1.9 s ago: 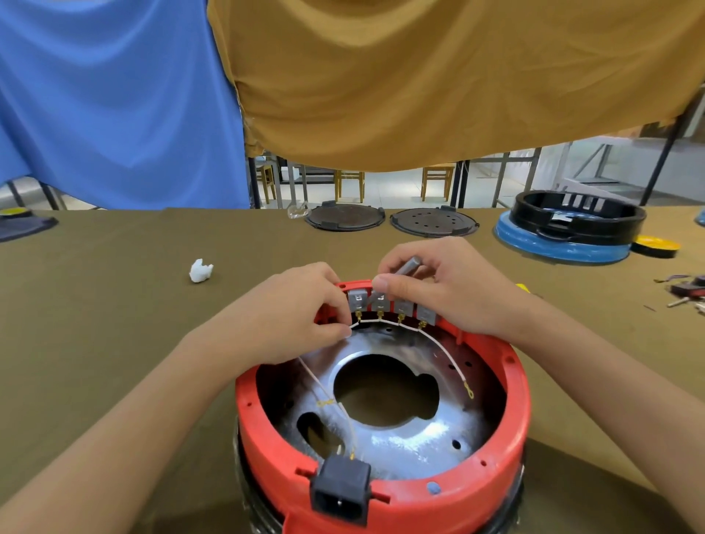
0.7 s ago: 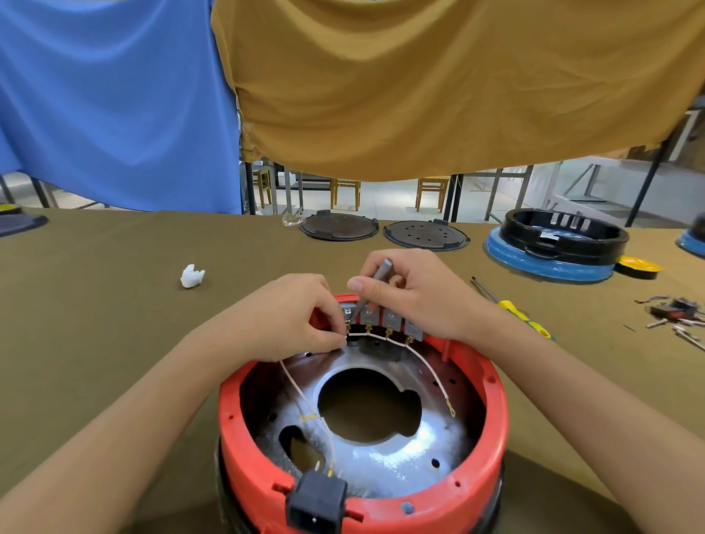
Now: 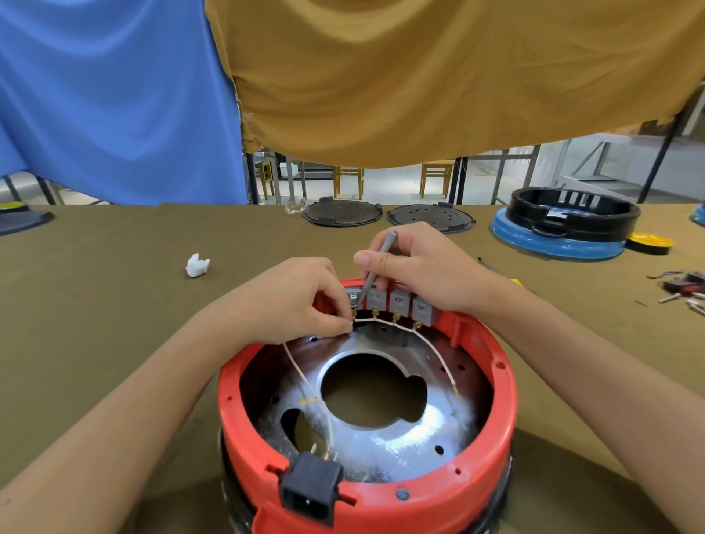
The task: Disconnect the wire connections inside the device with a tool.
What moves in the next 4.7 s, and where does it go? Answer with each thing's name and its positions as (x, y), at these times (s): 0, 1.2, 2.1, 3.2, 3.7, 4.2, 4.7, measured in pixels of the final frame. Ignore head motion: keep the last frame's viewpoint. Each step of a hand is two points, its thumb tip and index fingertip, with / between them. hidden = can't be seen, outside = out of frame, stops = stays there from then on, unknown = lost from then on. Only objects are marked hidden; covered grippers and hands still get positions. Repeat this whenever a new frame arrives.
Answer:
slim grey metal tool: (377, 264) (377, 270) (387, 277) (379, 269) stops
right hand: (354, 255)/(367, 278) (356, 264)/(365, 279) (367, 283)/(366, 286) (356, 262)/(368, 282) (353, 267)/(364, 282) (351, 246)/(363, 277) (353, 249)/(365, 276)

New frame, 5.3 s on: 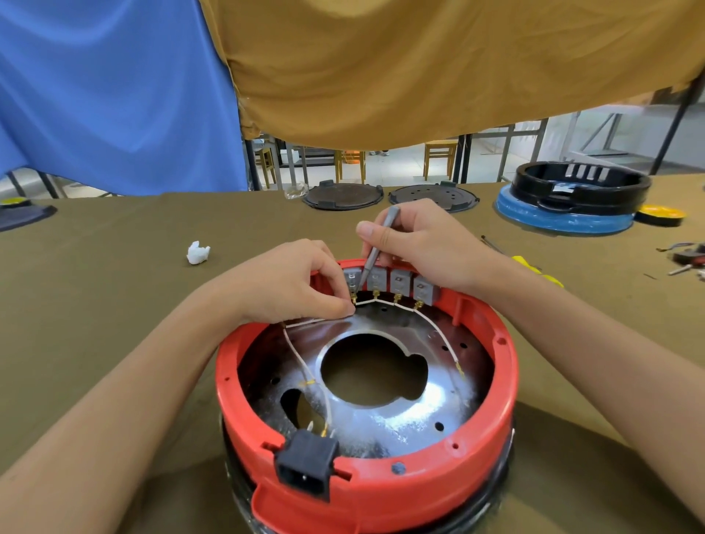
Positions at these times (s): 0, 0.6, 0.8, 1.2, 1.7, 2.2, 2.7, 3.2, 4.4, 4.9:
round red appliance housing with wiring: (367, 394) (352, 396) (354, 398) (356, 398) stops
slim grey metal tool: (377, 247) (390, 241) (382, 255) (381, 263) (376, 255) (376, 257) (379, 252) (376, 254) (380, 255) (374, 264)
left hand: (357, 310)/(357, 312) (340, 294)/(322, 294) (347, 314)/(351, 303) (348, 312)/(350, 313) stops
right hand: (356, 221)/(366, 254) (367, 225)/(379, 247) (356, 244)/(369, 264) (350, 266)/(360, 275) (345, 258)/(361, 274) (346, 260)/(359, 274) (354, 238)/(367, 265) (350, 245)/(363, 264) (353, 245)/(368, 269) (345, 270)/(356, 280)

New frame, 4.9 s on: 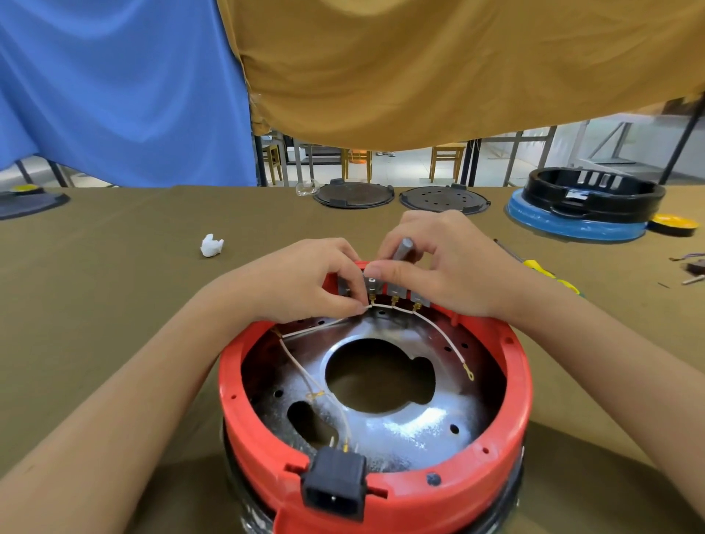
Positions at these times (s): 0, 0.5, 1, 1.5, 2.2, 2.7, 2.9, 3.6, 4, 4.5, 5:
slim grey metal tool: (395, 262) (388, 248) (389, 250) (390, 250) (393, 247) (397, 247) (406, 239) (406, 248) (401, 254) (396, 251) (393, 254)
left hand: (368, 308)/(371, 311) (368, 310)/(373, 313) (370, 309)/(372, 313) (371, 310)/(375, 312) (370, 313)/(373, 314) (370, 309)/(371, 314) (368, 293)/(372, 293) (361, 298)/(369, 287) (364, 312)/(372, 312) stops
right hand: (367, 267)/(376, 277) (361, 228)/(381, 261) (362, 232)/(380, 261) (362, 235)/(382, 262) (368, 226)/(383, 259) (374, 222)/(385, 256) (384, 212)/(390, 249) (382, 232)/(393, 261) (373, 252)/(385, 272) (370, 237)/(388, 265) (364, 251)/(383, 272)

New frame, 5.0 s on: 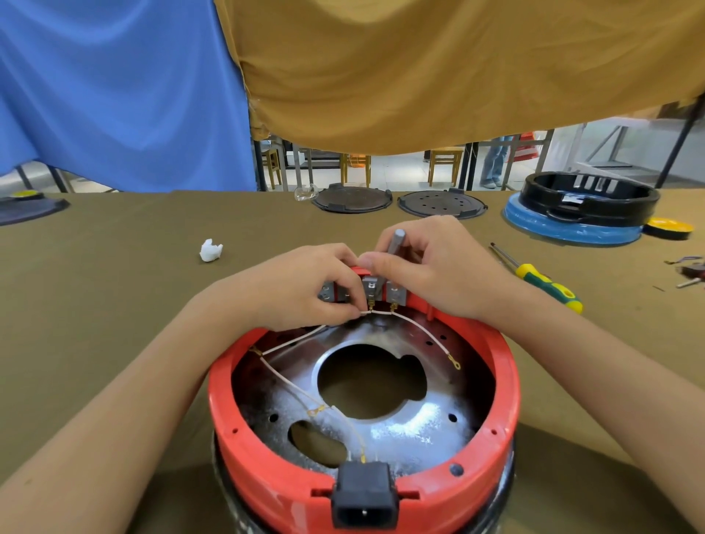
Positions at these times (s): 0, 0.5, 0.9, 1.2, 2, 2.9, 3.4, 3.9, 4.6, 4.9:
right hand: (360, 255)/(379, 277) (367, 240)/(383, 268) (363, 251)/(380, 272) (368, 239)/(383, 268) (369, 237)/(382, 268) (375, 252)/(385, 275) (372, 250)/(383, 274) (369, 243)/(380, 272) (364, 248)/(380, 275) (373, 239)/(382, 272)

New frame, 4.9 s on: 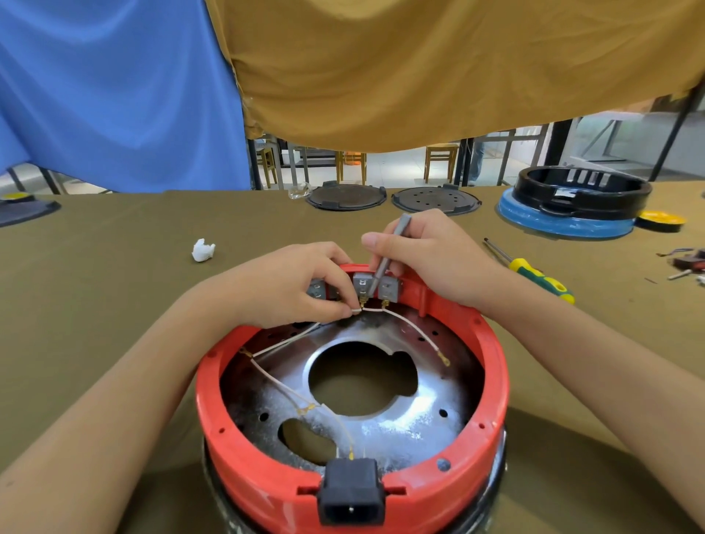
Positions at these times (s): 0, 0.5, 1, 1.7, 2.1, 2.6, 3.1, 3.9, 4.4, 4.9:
right hand: (363, 236)/(373, 269) (352, 255)/(367, 278) (360, 238)/(372, 268) (366, 253)/(375, 272) (366, 250)/(374, 271) (350, 243)/(371, 272) (361, 231)/(378, 263) (358, 268)/(374, 284) (360, 253)/(379, 276) (364, 246)/(378, 275)

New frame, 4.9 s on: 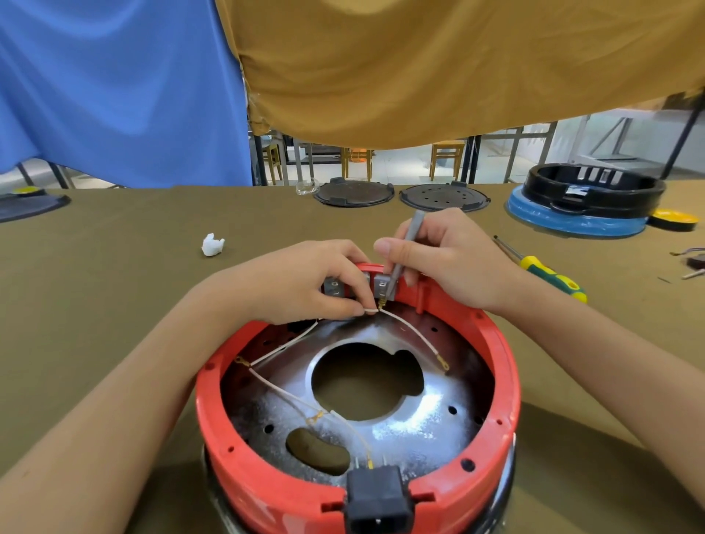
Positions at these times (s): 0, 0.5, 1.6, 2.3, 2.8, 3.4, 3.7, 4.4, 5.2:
slim grey metal tool: (404, 253) (403, 252) (402, 253) (408, 254) (409, 254) (414, 264) (411, 253) (403, 259) (403, 261)
right hand: (377, 241)/(391, 271) (375, 249)/(393, 275) (375, 248)/(387, 271) (382, 257)/(387, 272) (388, 239)/(391, 272) (394, 281)/(395, 281) (384, 249)/(401, 274) (377, 257)/(388, 277) (379, 248)/(396, 275)

